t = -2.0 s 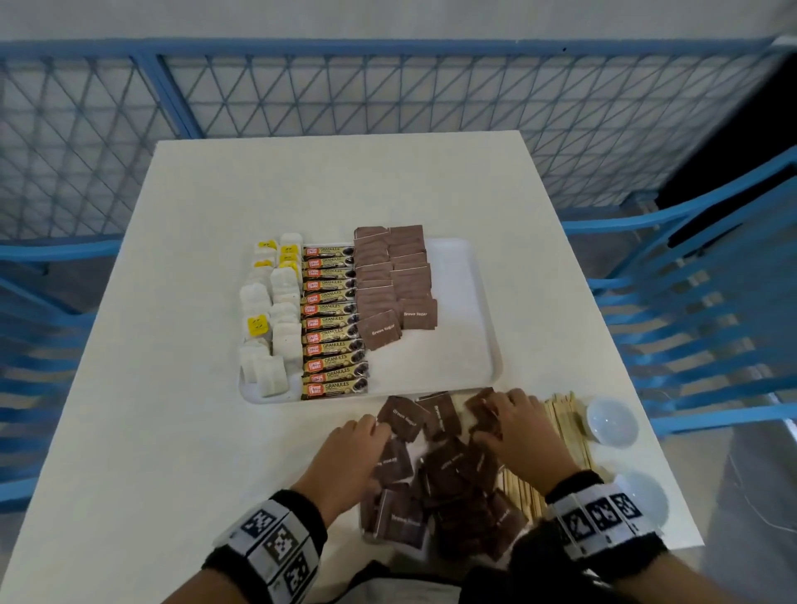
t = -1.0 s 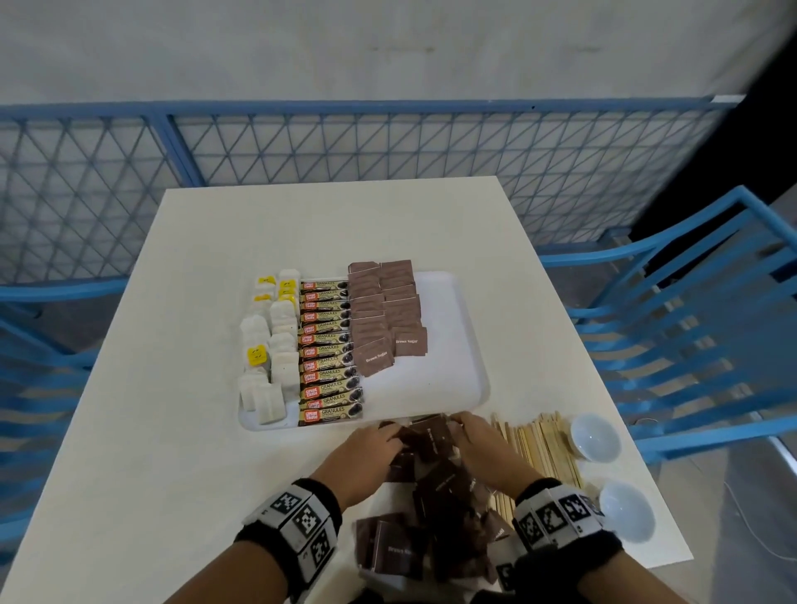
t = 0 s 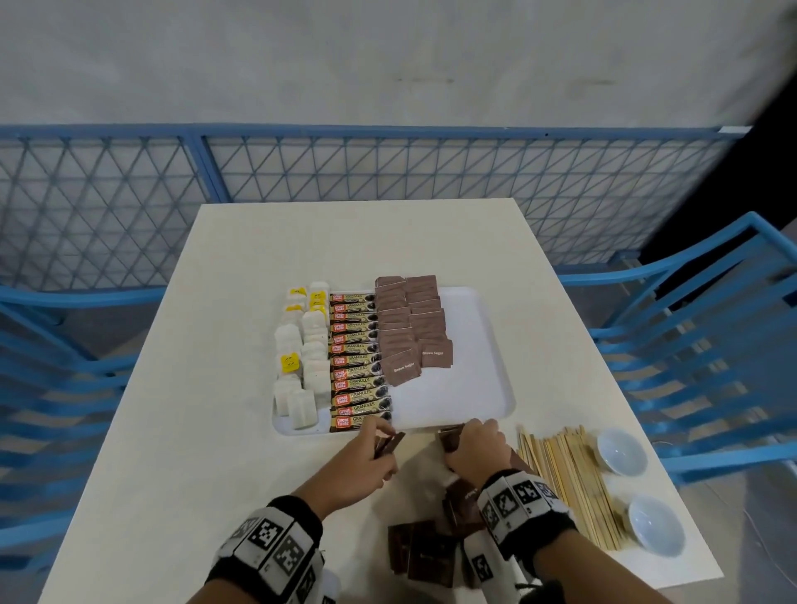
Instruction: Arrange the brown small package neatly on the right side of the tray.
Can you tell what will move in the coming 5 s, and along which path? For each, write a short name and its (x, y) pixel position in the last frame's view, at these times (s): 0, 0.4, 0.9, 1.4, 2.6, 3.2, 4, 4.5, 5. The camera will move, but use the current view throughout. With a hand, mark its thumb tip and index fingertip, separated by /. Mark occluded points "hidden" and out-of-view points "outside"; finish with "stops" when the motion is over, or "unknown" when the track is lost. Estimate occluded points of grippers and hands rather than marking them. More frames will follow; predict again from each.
bunch of brown sugar packets: (389, 445) (364, 431) (372, 436) (366, 473) (417, 546) (394, 486) (386, 478) (345, 460) (350, 440)
brown sugar packet: hidden hidden hidden hidden hidden hidden (530, 457) (510, 464) (517, 468)
left hand: (392, 455)/(397, 435) (378, 429)/(385, 437) (397, 443)/(403, 415) (375, 480)/(387, 461) (411, 559)/(407, 534) (410, 498)/(405, 477) (414, 472)/(422, 454) (353, 451)/(367, 431) (359, 432)/(374, 416)
right hand: (447, 440)/(469, 430) (448, 435)/(456, 442) (387, 443)/(380, 432) (455, 491)/(447, 465) (459, 496)/(453, 477) (457, 456)/(453, 452) (391, 478)/(375, 419) (503, 451)/(481, 427) (498, 445)/(492, 439)

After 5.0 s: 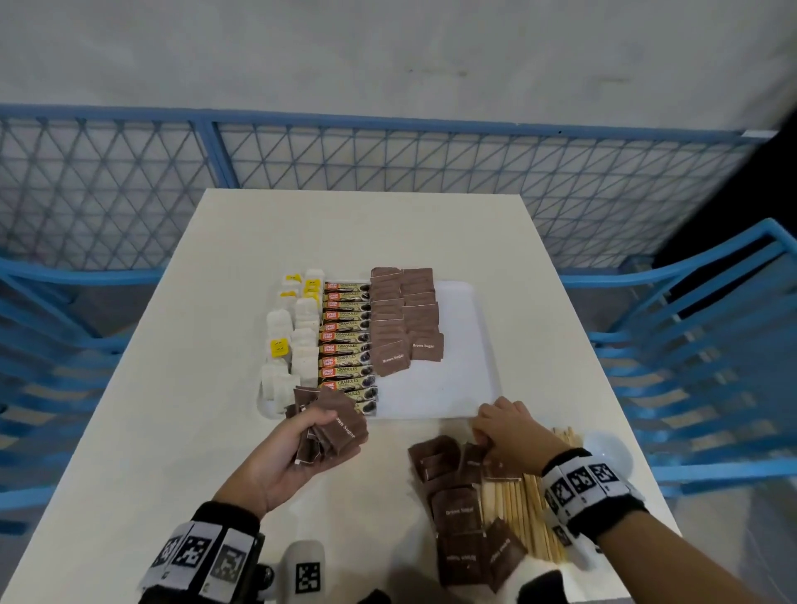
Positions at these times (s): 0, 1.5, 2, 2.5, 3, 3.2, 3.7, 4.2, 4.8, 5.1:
bunch of brown sugar packets: (327, 425) (327, 428) (326, 428) (292, 430) (293, 432) (298, 430) (299, 427) (307, 418) (297, 415) (289, 412)
brown sugar packet: (498, 465) (487, 465) (480, 452) (423, 341) (413, 337) (413, 338) (409, 327) stops
brown sugar packet: hidden hidden hidden hidden hidden hidden hidden hidden (342, 397) (371, 387)
left hand: (337, 417)/(353, 403) (344, 430)/(354, 413) (350, 429)/(354, 405) (308, 422)/(315, 402) (310, 424)/(315, 402) (323, 423)/(319, 402) (323, 423)/(322, 404) (322, 409)/(325, 390) (314, 398)/(318, 385) (303, 396)/(310, 388)
right hand: (482, 441)/(476, 434) (497, 460)/(496, 427) (495, 447)/(494, 439) (442, 361)/(448, 358) (435, 353)/(445, 347) (432, 353)/(447, 336) (383, 362)/(379, 333) (361, 355)/(365, 351) (359, 387)/(353, 382) (383, 367)/(381, 379)

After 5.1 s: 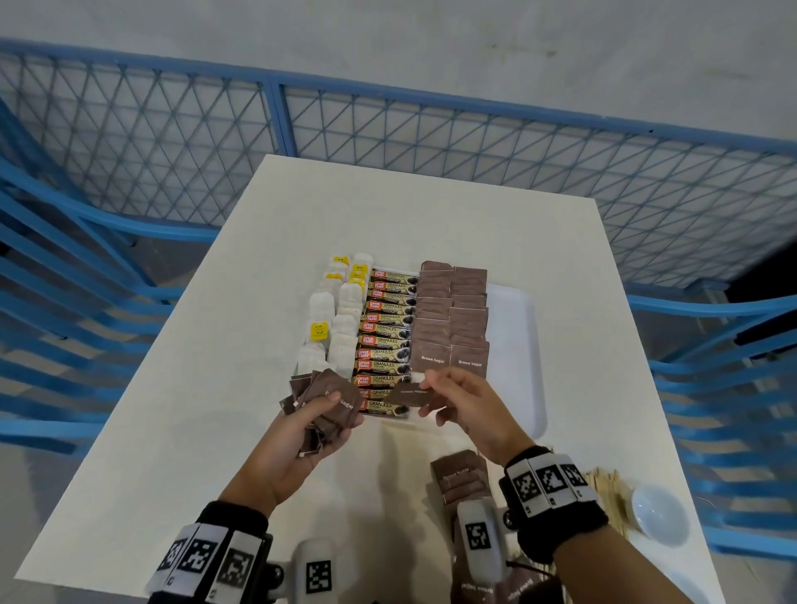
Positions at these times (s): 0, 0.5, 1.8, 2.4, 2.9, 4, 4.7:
bunch of brown sugar packets: (323, 407) (318, 409) (338, 409) (320, 411) stops
brown sugar packet: (410, 395) (438, 367) (430, 362) (430, 362) (430, 362) (430, 362) hidden
brown sugar packet: hidden hidden (367, 388) (465, 372) (469, 368) stops
brown sugar packet: hidden hidden hidden hidden hidden (404, 389) (430, 372)
left hand: (339, 393)/(347, 385) (335, 398)/(342, 392) (357, 394)/(369, 383) (342, 399)/(348, 388) (337, 398)/(349, 389) (350, 401)/(358, 388) (341, 404)/(352, 390)
right hand: (426, 377)/(422, 389) (449, 372)/(457, 363) (372, 400)/(382, 393) (472, 377)/(482, 364) (477, 370)/(489, 356) (417, 394)/(421, 381) (439, 373)/(446, 365)

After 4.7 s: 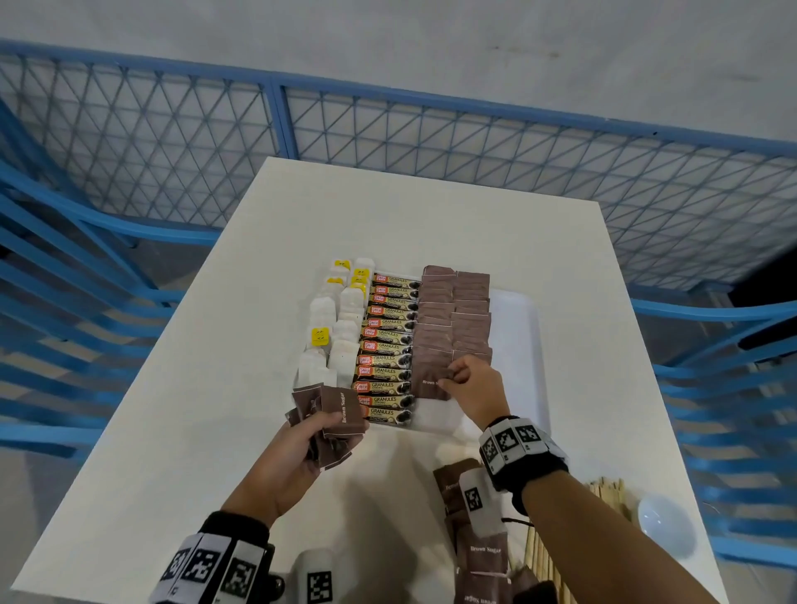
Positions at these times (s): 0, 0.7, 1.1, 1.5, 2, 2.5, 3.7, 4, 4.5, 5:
bunch of brown sugar packets: (326, 421) (329, 422) (327, 422) (331, 421) (335, 419) (335, 420) (334, 418) (344, 415) (330, 417) (325, 420)
brown sugar packet: (342, 410) (365, 414) (413, 401) (473, 381) (470, 381) (479, 374) (471, 382) stops
brown sugar packet: hidden hidden hidden hidden hidden hidden (353, 408) (365, 408) (378, 431) (437, 385)
left hand: (342, 413)/(353, 398) (359, 422)/(363, 400) (347, 411)/(354, 395) (346, 410)/(354, 388) (352, 412)/(358, 391) (351, 414)/(358, 395) (351, 411)/(357, 390) (361, 413)/(364, 390) (365, 431)/(364, 405) (342, 420)/(353, 398)
right hand: (441, 379)/(448, 372) (370, 414)/(375, 402) (415, 410)/(415, 397) (476, 390)/(485, 391) (470, 386)/(484, 370) (425, 402)/(423, 365) (467, 393)/(490, 398) (444, 380)/(462, 376) (389, 414)/(390, 411) (454, 385)/(459, 382)

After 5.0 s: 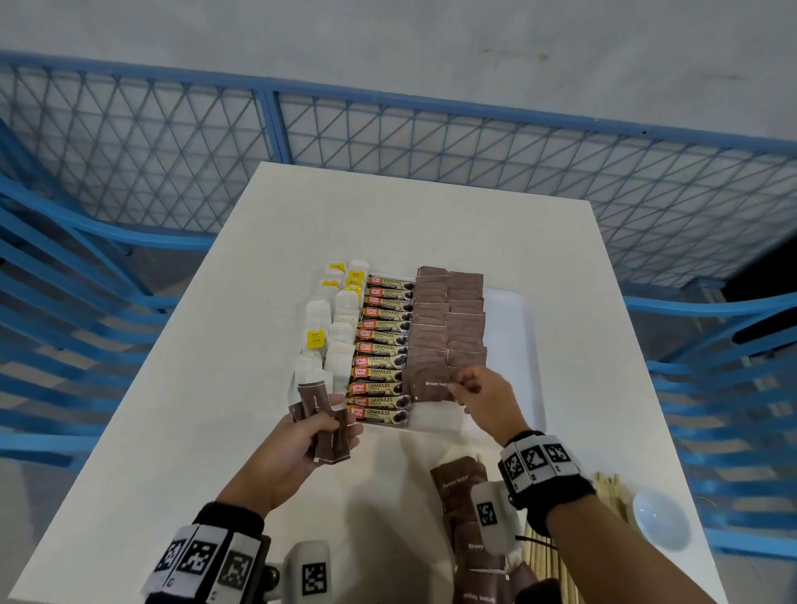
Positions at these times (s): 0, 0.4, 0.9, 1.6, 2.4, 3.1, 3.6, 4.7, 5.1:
bunch of brown sugar packets: (321, 421) (322, 418) (338, 413) (331, 408) (336, 409) (342, 415) (346, 429) (342, 418) hidden
brown sugar packet: hidden hidden (358, 419) (378, 407) (465, 390) (465, 390) hidden hidden hidden
brown sugar packet: hidden hidden hidden hidden hidden (370, 403) (440, 392) (466, 395) hidden
brown sugar packet: hidden hidden hidden hidden hidden hidden hidden (380, 421) (422, 407)
left hand: (338, 421)/(349, 399) (338, 421)/(348, 397) (358, 414)/(361, 398) (359, 407)/(364, 392) (353, 415)/(358, 395) (377, 427)/(375, 407) (359, 437)/(367, 411) (369, 426)/(378, 409) (353, 408)/(375, 400)
right hand: (449, 384)/(455, 381) (438, 390)/(445, 387) (389, 388)/(395, 395) (383, 415)/(383, 407) (472, 389)/(486, 379) (379, 418)/(383, 422) (454, 390)/(452, 386) (386, 421)/(394, 419) (434, 411)/(438, 407)

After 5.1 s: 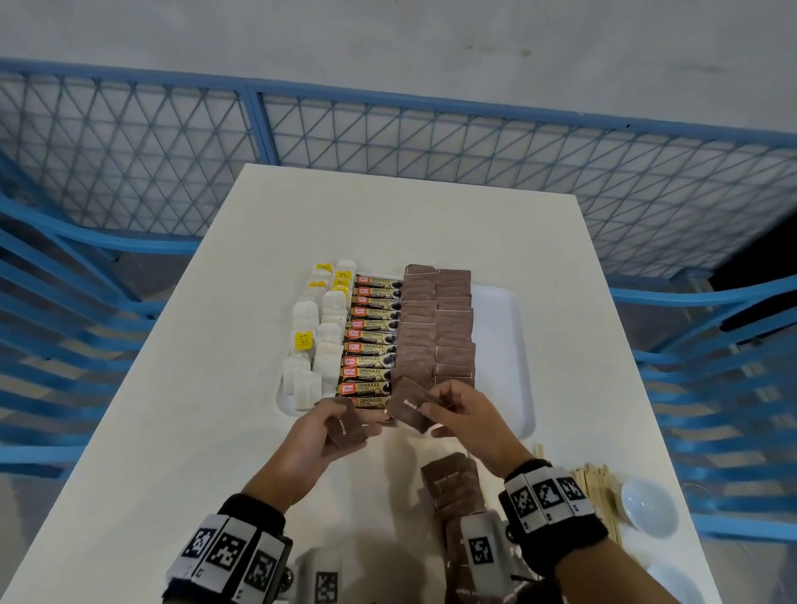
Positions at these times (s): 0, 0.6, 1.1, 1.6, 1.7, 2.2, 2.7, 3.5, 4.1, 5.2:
stack of brown sugar packets: (453, 493) (453, 493) (453, 493) (453, 493) (453, 493) (470, 513) (469, 519) (403, 463) (358, 460) (347, 433)
few brown sugar packets: (489, 585) (489, 585) (489, 585) (489, 585) (489, 585) (489, 585) (485, 591) (427, 584) (409, 584) (427, 409)
brown sugar packet: (411, 405) (460, 396) (459, 395) (460, 394) (460, 392) (463, 406) stops
brown sugar packet: (345, 423) (404, 400) (425, 390) (425, 395) (425, 394) (421, 401) stops
left hand: (342, 408)/(364, 399) (398, 407)/(409, 393) (425, 393)/(429, 376) (413, 408)/(422, 374) (415, 405)/(423, 369) (459, 473)/(457, 450) (459, 518)/(463, 449) (405, 461)/(404, 444) (348, 455)/(378, 416) (353, 430)/(357, 395)
right hand: (423, 408)/(426, 404) (471, 398)/(471, 391) (451, 418)/(460, 386) (454, 409)/(458, 374) (453, 407)/(458, 372) (479, 479)/(480, 464) outside/(512, 558) (452, 555)/(437, 511) (418, 572)/(411, 539) (438, 422)/(445, 413)

